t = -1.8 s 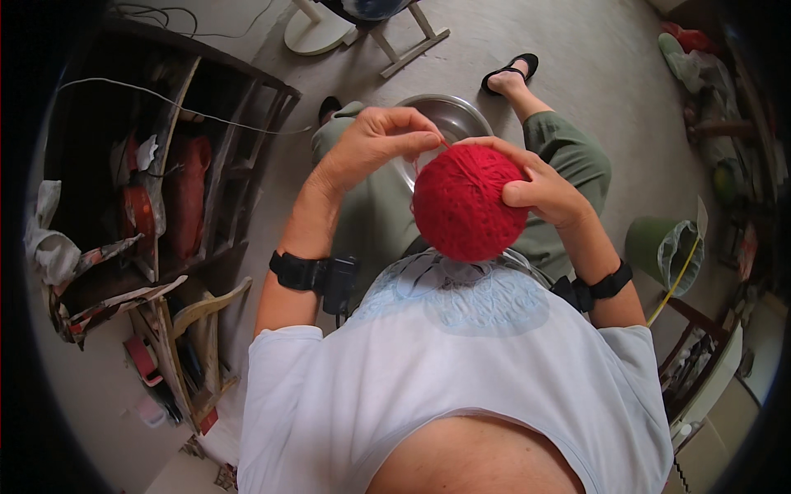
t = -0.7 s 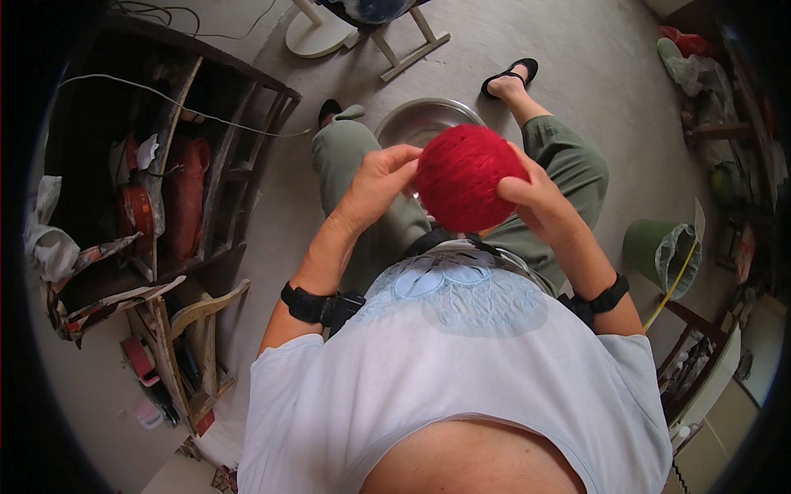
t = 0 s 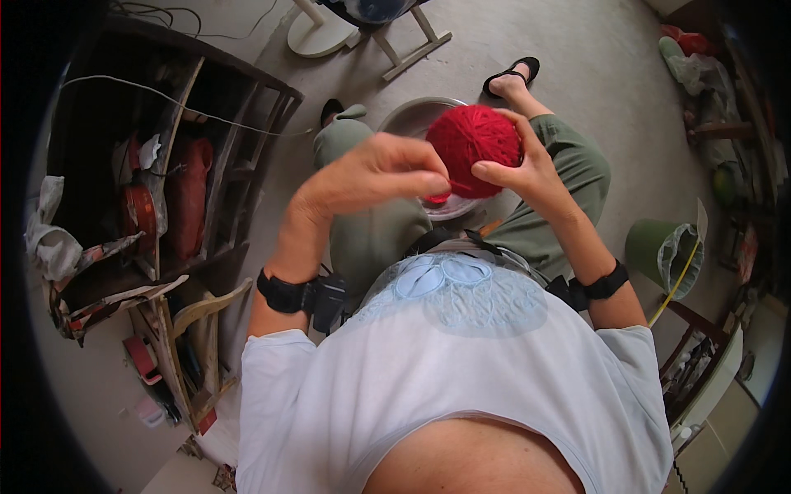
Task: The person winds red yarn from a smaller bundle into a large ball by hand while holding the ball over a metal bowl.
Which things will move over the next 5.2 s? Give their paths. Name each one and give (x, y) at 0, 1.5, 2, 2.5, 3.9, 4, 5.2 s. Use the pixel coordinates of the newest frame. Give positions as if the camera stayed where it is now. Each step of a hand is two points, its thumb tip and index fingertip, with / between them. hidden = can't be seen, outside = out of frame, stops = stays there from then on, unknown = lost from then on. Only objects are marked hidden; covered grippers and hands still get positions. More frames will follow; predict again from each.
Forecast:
large red yarn ball: (473, 151) (497, 176) (485, 135) (472, 206) (472, 130) (468, 131) (490, 127)
small red yarn ball: (436, 196) (410, 173) (415, 154) (415, 163) hidden hidden (460, 161)
left hand: (441, 189)/(445, 192) (425, 144)/(436, 147) (445, 230)/(453, 225) (433, 147)/(437, 152) (425, 138)/(443, 129) (425, 139)/(442, 129) (443, 235)/(454, 235)
right hand: (475, 169)/(491, 115) (555, 162)/(500, 116) (499, 137)/(505, 104) (510, 199)/(461, 152) (531, 122)/(489, 96) (525, 123)/(488, 98) (484, 158)/(520, 90)

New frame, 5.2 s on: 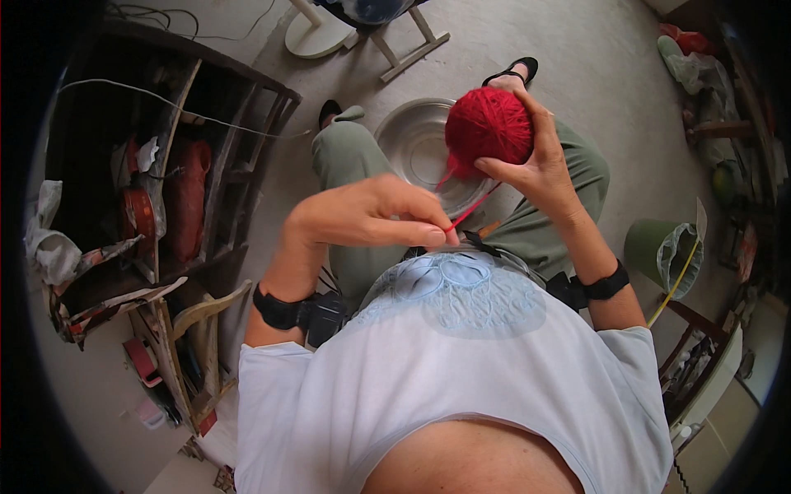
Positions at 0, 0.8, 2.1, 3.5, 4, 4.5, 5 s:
large red yarn ball: (489, 130) (513, 81) (478, 140) (524, 93) (470, 172) (507, 159) (478, 140)
small red yarn ball: (459, 164) (404, 171) hidden (457, 159) (440, 148) (421, 135) (431, 188)
left hand: (442, 239)/(453, 238) (444, 208)/(451, 210) (437, 216)/(444, 211) (431, 188)/(437, 191) (437, 210)/(436, 201) (423, 150)/(431, 154) (434, 235)/(442, 230)
right hand: (483, 161)/(519, 92) (554, 91)/(531, 68) (498, 138)/(498, 108) (586, 105)/(531, 77) (470, 186)/(475, 129) (577, 161)/(502, 114) (480, 147)/(496, 104)

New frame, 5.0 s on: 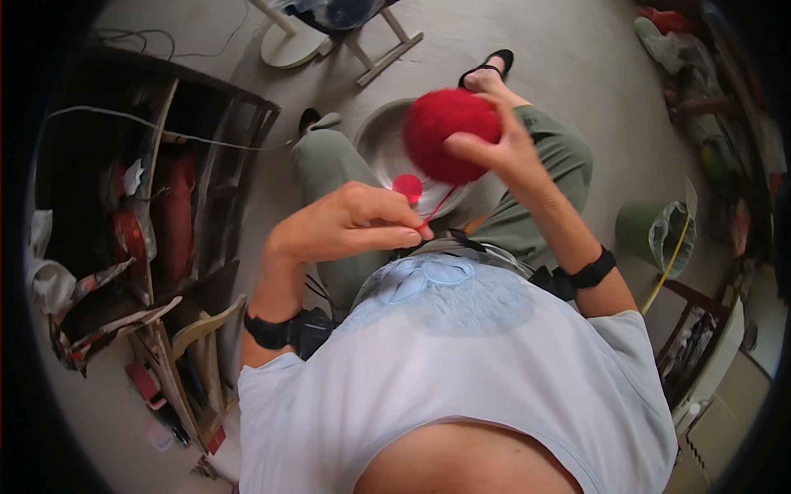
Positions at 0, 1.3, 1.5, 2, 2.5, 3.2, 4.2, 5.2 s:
large red yarn ball: (452, 136) (461, 128) (451, 172) (483, 131) (457, 151) (483, 92) (456, 193) (446, 211)
small red yarn ball: (407, 189) hidden hidden (395, 145) (407, 157) (423, 176) (399, 140) hidden
left hand: (413, 236)/(421, 229) (430, 224)/(438, 220) (419, 173)/(419, 176) (406, 165)/(418, 167) (420, 219)/(426, 217) (415, 190)/(425, 190) (405, 154)/(412, 157) (424, 188)/(423, 183)
right hand: (453, 143)/(469, 99) (459, 144)/(485, 93) (454, 180)/(453, 128) (540, 129)/(483, 111) (459, 159)/(469, 109) (538, 89)/(494, 74) (496, 196)/(444, 142) (451, 203)/(439, 162)

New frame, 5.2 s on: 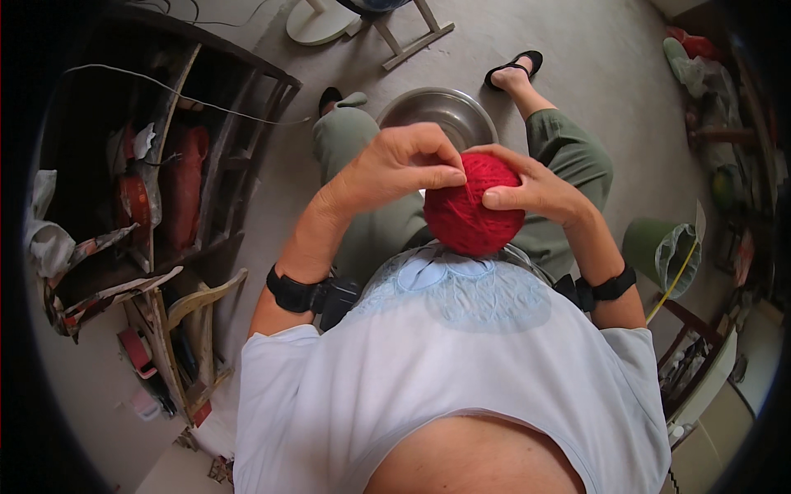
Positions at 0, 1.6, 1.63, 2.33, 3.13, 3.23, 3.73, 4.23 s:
large red yarn ball: (475, 204) (483, 193) (481, 202) (503, 117) (517, 106) (516, 92) (469, 209) (472, 201)
small red yarn ball: hidden hidden hidden (461, 140) (430, 125) stops
left hand: (458, 178)/(457, 173) (458, 160)/(456, 155) (458, 148)/(458, 147) (442, 224)/(447, 219) (446, 184)/(453, 188) (453, 207)/(460, 209) (454, 187)/(451, 179) (442, 153)/(443, 156)
right hand: (483, 196)/(471, 154) (496, 195)/(485, 137) (503, 204)/(479, 147) (508, 127)/(523, 87) (576, 107)/(526, 82) (557, 90)/(528, 75) (477, 211)/(468, 164) (493, 215)/(478, 150)

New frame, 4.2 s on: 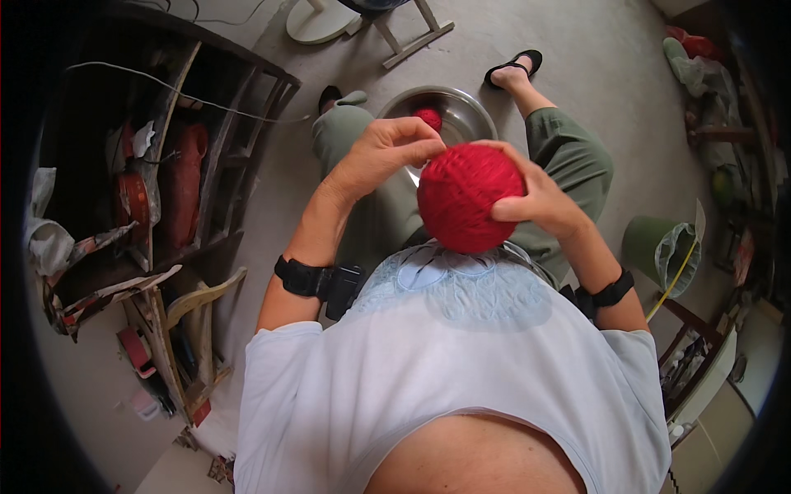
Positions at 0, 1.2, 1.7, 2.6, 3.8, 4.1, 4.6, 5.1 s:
large red yarn ball: (471, 198) (490, 168) (490, 135) (499, 152) (514, 89) (482, 138) (465, 210) (491, 127)
small red yarn ball: (426, 121) (426, 121) (426, 121) (426, 121) (426, 121) (424, 123) (409, 128) (407, 144)
left hand: (440, 150)/(441, 153) (434, 146)/(441, 150) (443, 219)/(448, 216) (437, 154)/(445, 159) (441, 197)/(450, 199) (451, 213)/(454, 207) (453, 171)/(453, 168) (434, 164)/(442, 166)
right hand: (492, 210)/(476, 147) (556, 159)/(494, 117) (492, 136)/(506, 99) (556, 154)/(502, 109) (571, 87)/(524, 68) (491, 135)/(499, 102) (487, 229)/(462, 164) (549, 129)/(502, 92)

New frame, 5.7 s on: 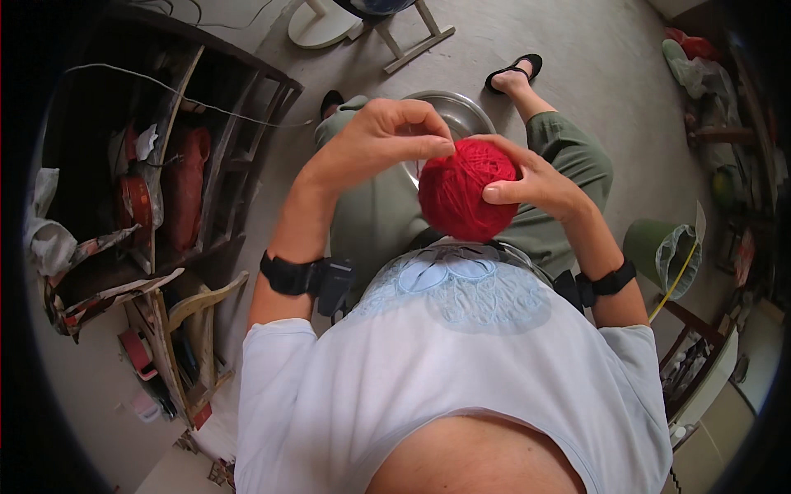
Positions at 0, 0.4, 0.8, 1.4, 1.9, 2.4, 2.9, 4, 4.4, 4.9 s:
large red yarn ball: (468, 189) (508, 102) (481, 150) (464, 213) (511, 90) (469, 200) (507, 101) (491, 170) (501, 107) (470, 206)
small red yarn ball: (436, 137) (454, 130) (427, 132) (429, 156) (430, 172) (424, 172) (427, 165) (425, 172) (461, 133) (462, 136)
left hand: (449, 148)/(450, 149) (438, 177)/(449, 176) (450, 213)/(451, 207) (446, 179)/(447, 178) (441, 197)/(451, 198) (449, 144)/(452, 145) (446, 199)/(451, 200) (435, 152)/(442, 156) (452, 224)/(463, 216) (455, 143)/(461, 144)
right hand: (486, 190)/(471, 144) (567, 106)/(518, 81) (486, 149)/(492, 118) (480, 234)/(469, 170) (554, 96)/(523, 74) (488, 210)/(465, 151) (554, 93)/(520, 79) (537, 175)/(495, 123) (525, 103)/(517, 82) (505, 202)/(466, 146)

